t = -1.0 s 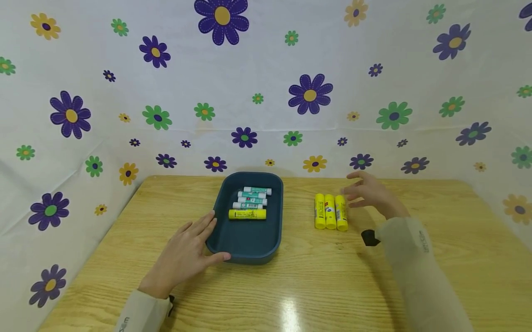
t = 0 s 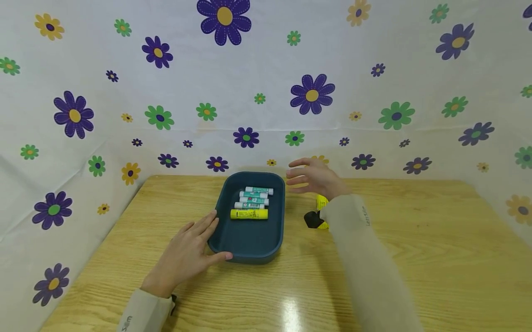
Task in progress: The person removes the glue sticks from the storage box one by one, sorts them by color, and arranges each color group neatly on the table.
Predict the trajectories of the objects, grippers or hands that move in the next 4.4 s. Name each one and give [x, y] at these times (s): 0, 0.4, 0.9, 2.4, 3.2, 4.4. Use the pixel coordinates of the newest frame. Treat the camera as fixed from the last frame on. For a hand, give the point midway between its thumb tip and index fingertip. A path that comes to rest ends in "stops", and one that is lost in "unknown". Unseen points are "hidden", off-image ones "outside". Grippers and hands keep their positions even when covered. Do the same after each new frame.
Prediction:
yellow glue stick: [249, 214] [249, 214] [249, 214] [243, 239] [241, 249] [239, 246]
right hand: [289, 169] [268, 170] [250, 178] [242, 218] [237, 240] [233, 234]

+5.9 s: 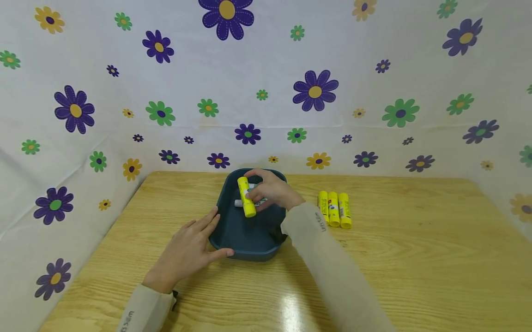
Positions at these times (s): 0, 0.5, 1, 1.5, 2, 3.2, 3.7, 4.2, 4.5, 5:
yellow glue stick: [247, 197] [268, 188] [304, 184] [342, 186] [363, 201] [359, 218] [356, 214] stops
right hand: [247, 186] [269, 177] [303, 174] [343, 174] [364, 186] [354, 201] [357, 198] [337, 179] [314, 174] [283, 172]

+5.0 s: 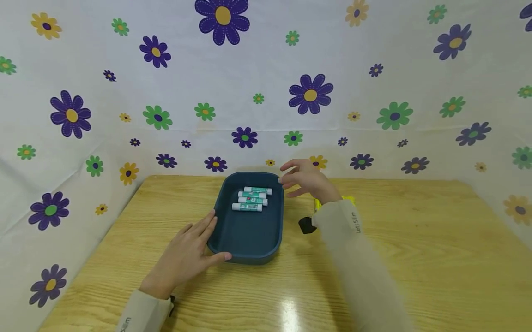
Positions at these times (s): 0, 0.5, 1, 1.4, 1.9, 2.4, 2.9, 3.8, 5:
green and white glue stick: [247, 207] [247, 207] [247, 207] [247, 207] [246, 211] [244, 213] [241, 204] [259, 187] [293, 195]
right hand: [280, 175] [255, 179] [247, 186] [247, 195] [251, 205] [248, 209] [246, 200] [260, 179] [293, 186]

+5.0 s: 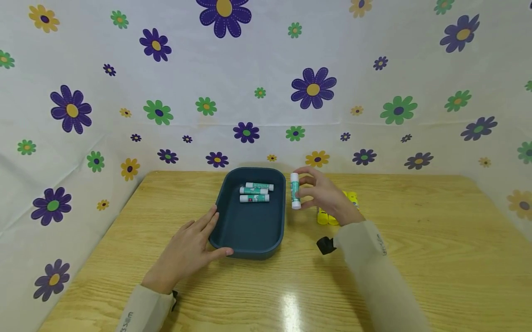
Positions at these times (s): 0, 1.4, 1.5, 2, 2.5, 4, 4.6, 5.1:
green and white glue stick: [295, 191] [329, 225] [331, 231] [332, 242] [330, 244] [323, 237] stops
right hand: [295, 182] [326, 215] [328, 220] [327, 234] [324, 236] [329, 204] [300, 176] [277, 165]

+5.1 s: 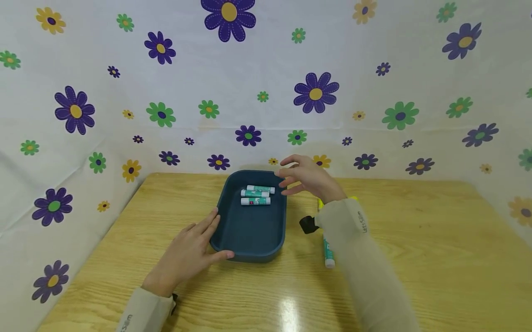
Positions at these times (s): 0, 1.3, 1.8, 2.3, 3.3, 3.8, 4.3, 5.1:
green and white glue stick: [256, 201] [256, 201] [256, 201] [250, 209] [249, 207] [249, 197] [256, 192] [275, 195]
right hand: [279, 168] [254, 178] [252, 186] [251, 201] [246, 199] [247, 190] [253, 183] [273, 187]

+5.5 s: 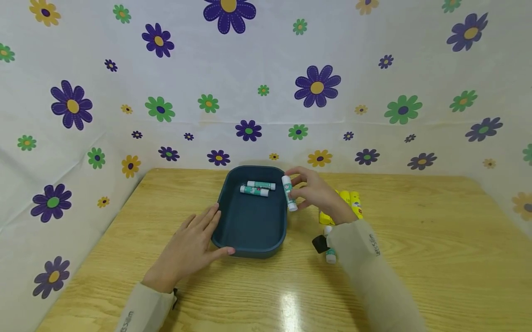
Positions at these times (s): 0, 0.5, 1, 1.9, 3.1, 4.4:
green and white glue stick: [289, 194] [308, 196] [329, 205] [344, 237] [342, 244] [340, 245]
right hand: [287, 184] [305, 186] [324, 196] [339, 226] [335, 234] [341, 210]

